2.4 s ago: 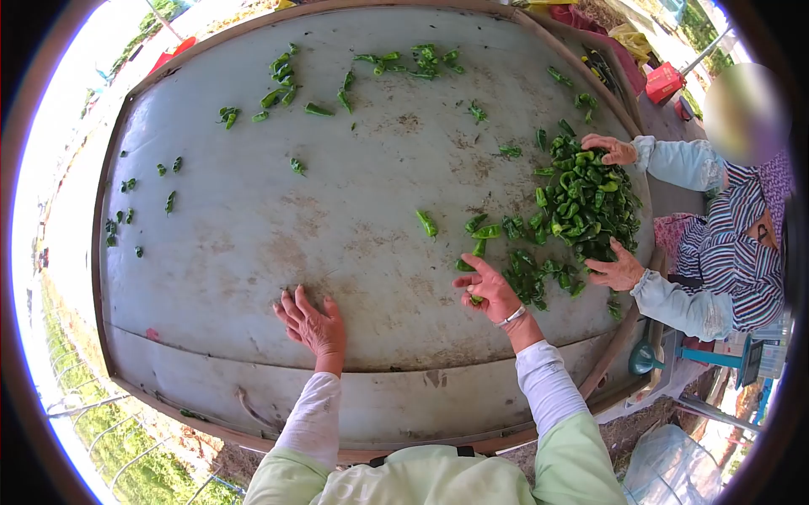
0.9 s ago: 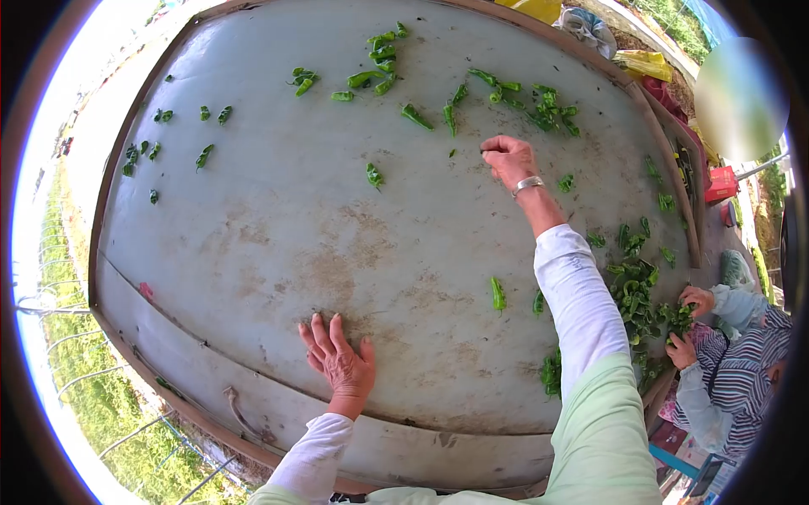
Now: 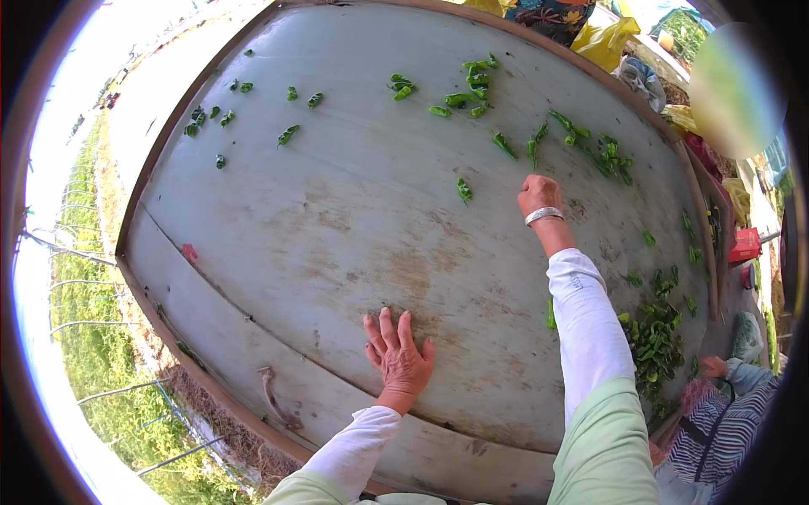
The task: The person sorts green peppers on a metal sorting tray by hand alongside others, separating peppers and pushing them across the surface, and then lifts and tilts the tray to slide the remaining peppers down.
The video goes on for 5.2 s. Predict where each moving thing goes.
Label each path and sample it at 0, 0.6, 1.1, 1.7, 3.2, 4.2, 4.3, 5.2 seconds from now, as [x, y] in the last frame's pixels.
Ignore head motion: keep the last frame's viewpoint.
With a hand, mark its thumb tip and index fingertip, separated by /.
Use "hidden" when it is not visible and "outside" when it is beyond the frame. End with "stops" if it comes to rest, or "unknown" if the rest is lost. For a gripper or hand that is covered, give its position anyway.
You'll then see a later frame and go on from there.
light green pepper: hidden hidden hidden hidden hidden [378, 491] [381, 487] outside
dark green pepper: [185, 350] [185, 350] [185, 350] hidden [227, 404] [344, 454] [351, 458] hidden
left hand: [428, 344]/[404, 315] [420, 351]/[394, 321] [322, 435]/[317, 418] [181, 354]/[173, 339] [218, 411]/[217, 386] [331, 462]/[339, 447] [337, 465]/[345, 452] [353, 475]/[359, 464]
right hand: [525, 192]/[524, 188] [185, 463]/[169, 449] [408, 456]/[407, 449] [448, 484]/[447, 482] [442, 487]/[442, 484] [425, 495]/[391, 478] [420, 490]/[393, 472] outside

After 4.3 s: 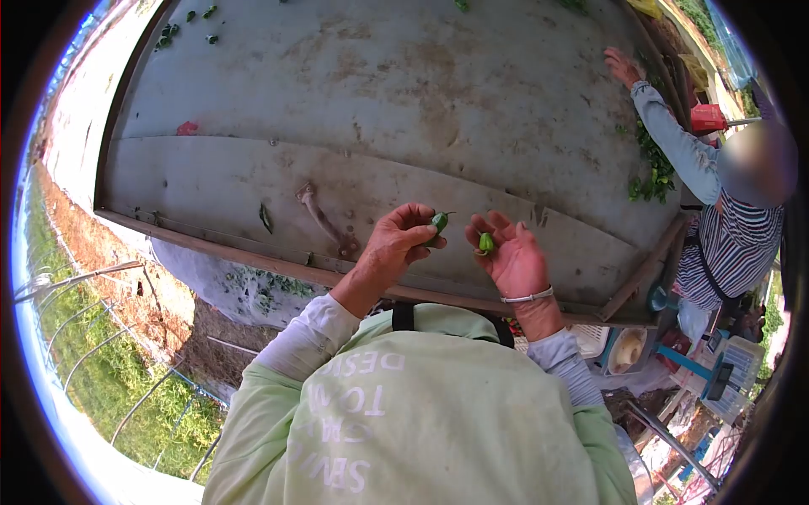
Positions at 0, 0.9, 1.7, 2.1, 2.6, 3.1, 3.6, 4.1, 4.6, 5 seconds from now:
light green pepper: [485, 242] [560, 322] hidden hidden hidden hidden hidden hidden hidden hidden
left hand: [432, 227]/[433, 213] [447, 247]/[448, 235] [387, 230]/[388, 226] [388, 228]/[389, 226] [386, 220]/[388, 221] [385, 221]/[384, 221] stops
right hand: [528, 221]/[493, 212] [566, 315]/[564, 302] [535, 257]/[558, 241] [530, 263]/[557, 246] [532, 268]/[557, 247] [531, 276]/[556, 253] [531, 273]/[557, 250] [527, 269]/[553, 245] [530, 275]/[555, 250] [535, 276]/[558, 251]

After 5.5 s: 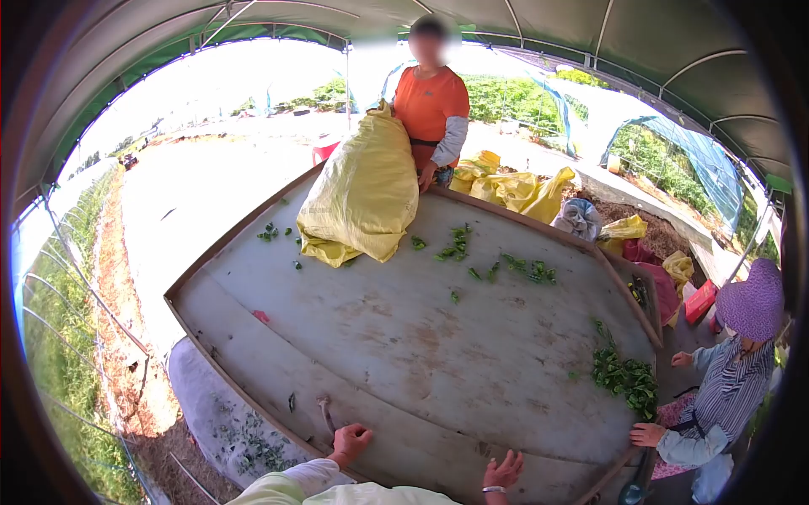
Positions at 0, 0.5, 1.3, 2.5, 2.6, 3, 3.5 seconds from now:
left hand: [369, 432]/[366, 431] [370, 431]/[368, 430] [348, 409]/[350, 409] stops

